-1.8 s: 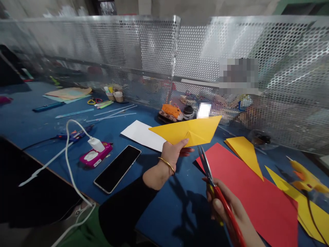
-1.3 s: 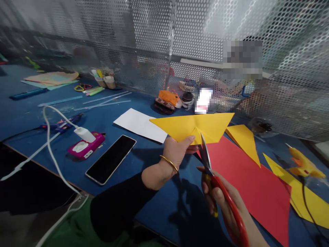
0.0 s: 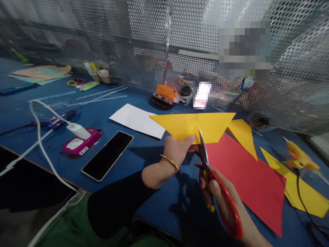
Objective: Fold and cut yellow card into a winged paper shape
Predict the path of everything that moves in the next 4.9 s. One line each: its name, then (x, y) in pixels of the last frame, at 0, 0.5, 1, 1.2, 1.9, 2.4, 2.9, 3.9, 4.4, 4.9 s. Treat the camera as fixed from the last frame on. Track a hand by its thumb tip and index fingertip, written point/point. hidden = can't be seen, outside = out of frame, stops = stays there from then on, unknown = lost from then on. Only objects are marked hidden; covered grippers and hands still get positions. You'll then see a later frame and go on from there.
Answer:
folded yellow card wing shape: (196, 127) (197, 127) (197, 128) (197, 128) (198, 128) (200, 126) (201, 127) (202, 128) (203, 130) (204, 132)
left hand: (195, 136)/(196, 135) (196, 137)/(197, 137) (195, 137)/(197, 140) (195, 137)/(198, 140) (197, 138)/(200, 140) (198, 138)/(201, 139) (200, 139)/(202, 141) (199, 137)/(201, 139) (201, 139)/(204, 141) (202, 140)/(204, 138)
right hand: (210, 178)/(199, 164) (208, 175)/(198, 168) (207, 176)/(197, 169) (206, 176)/(197, 170) (204, 180)/(197, 170) (203, 183)/(199, 169) (203, 182)/(198, 167) (202, 185)/(197, 172) (205, 182)/(199, 175) (203, 185)/(198, 172)

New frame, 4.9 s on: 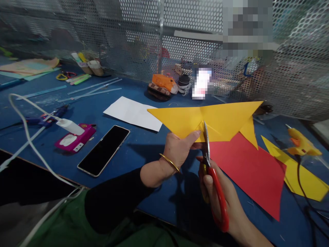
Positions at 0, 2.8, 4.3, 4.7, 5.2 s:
folded yellow card wing shape: (203, 122) (204, 127) (206, 129) (205, 130) (185, 112)
scissors with red and yellow handles: (210, 169) (210, 169) (212, 171) (213, 170) (216, 177)
left hand: (200, 131)/(203, 129) (200, 131)/(199, 125) (203, 134)/(203, 128) (204, 134)/(202, 127) (186, 117)/(183, 115)
right hand: (202, 176)/(196, 163) (202, 176)/(196, 168) (208, 171)/(202, 179) (207, 172)/(202, 178) (216, 186)/(205, 166)

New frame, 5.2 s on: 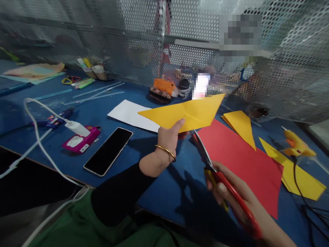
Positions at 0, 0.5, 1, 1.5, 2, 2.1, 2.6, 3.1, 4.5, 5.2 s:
folded yellow card wing shape: (186, 115) (196, 124) (201, 129) (206, 136) (179, 171) (181, 174) (188, 178) (187, 176) stops
scissors with red and yellow handles: (216, 176) (242, 158) (248, 161) stops
left hand: (187, 119)/(184, 118) (189, 125)/(192, 125) (196, 130)/(198, 130) (202, 141)/(202, 141) (187, 224)/(183, 229) (181, 194)/(184, 199) (182, 181)/(184, 184) (185, 185)/(185, 185) (190, 185)/(185, 182) (187, 181)/(184, 182)
right hand: (215, 183)/(205, 165) (241, 159)/(241, 158) (205, 146)/(211, 134) (211, 147)/(209, 144) (198, 190)/(189, 179) (197, 192)/(190, 183) (198, 196)/(196, 192) (196, 193)/(197, 193) (197, 186)/(199, 194) (195, 184)/(201, 195)

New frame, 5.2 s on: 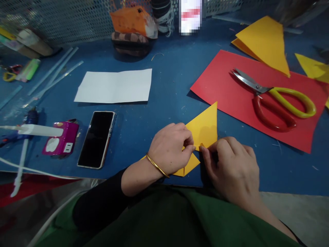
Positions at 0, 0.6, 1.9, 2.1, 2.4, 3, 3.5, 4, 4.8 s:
left hand: (192, 145)/(189, 149) (202, 169)/(200, 151) (197, 171)/(198, 149) (199, 173)/(202, 149) (201, 170)/(200, 149) (197, 167)/(195, 149) (197, 170)/(196, 149) (196, 170)/(195, 149) (188, 164)/(196, 149)
right hand: (202, 147)/(211, 155) (204, 146)/(210, 155) (200, 165)/(201, 147) (202, 165)/(202, 149) (207, 164)/(204, 151) (207, 166)/(203, 154) (200, 166)/(195, 151) (217, 169)/(203, 153) (211, 154)/(202, 148)

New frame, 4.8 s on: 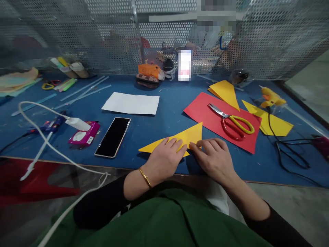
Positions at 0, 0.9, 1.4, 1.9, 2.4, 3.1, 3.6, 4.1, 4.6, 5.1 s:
folded yellow card wing shape: (179, 141) (194, 147) stops
left hand: (181, 155)/(187, 147) (178, 149)/(176, 154) (179, 151)/(176, 155) (182, 149)/(178, 153) (180, 147)/(179, 149) (179, 145)/(177, 148) (179, 145)/(176, 149) (180, 148)/(178, 150) (180, 153)/(176, 147) (178, 148)/(178, 147)
right hand: (196, 150)/(191, 145) (195, 160)/(193, 158) (188, 150)/(187, 150) (192, 148)/(188, 150) (190, 147)/(187, 149) (188, 145)/(190, 148) (187, 146)/(189, 149) stops

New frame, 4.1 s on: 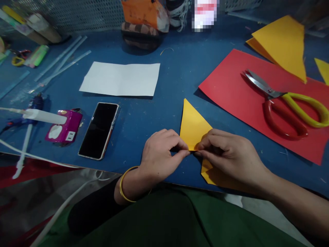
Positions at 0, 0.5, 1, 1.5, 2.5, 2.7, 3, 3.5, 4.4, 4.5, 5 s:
left hand: (187, 149)/(185, 152) (187, 154)/(181, 148) (185, 148)/(184, 148) (186, 148)/(184, 149) (186, 145)/(182, 148) (185, 144)/(181, 147) (185, 145)/(181, 147) (185, 144)/(181, 148) (206, 185)/(196, 149) (207, 185)/(196, 150) (209, 199)/(200, 159)
right hand: (198, 149)/(199, 153) (199, 149)/(199, 155) (197, 148)/(199, 153) (197, 146)/(200, 153) (202, 147)/(206, 153) (201, 146)/(206, 153) (206, 141)/(207, 147) (197, 147)/(205, 149) (198, 144)/(204, 144) stops

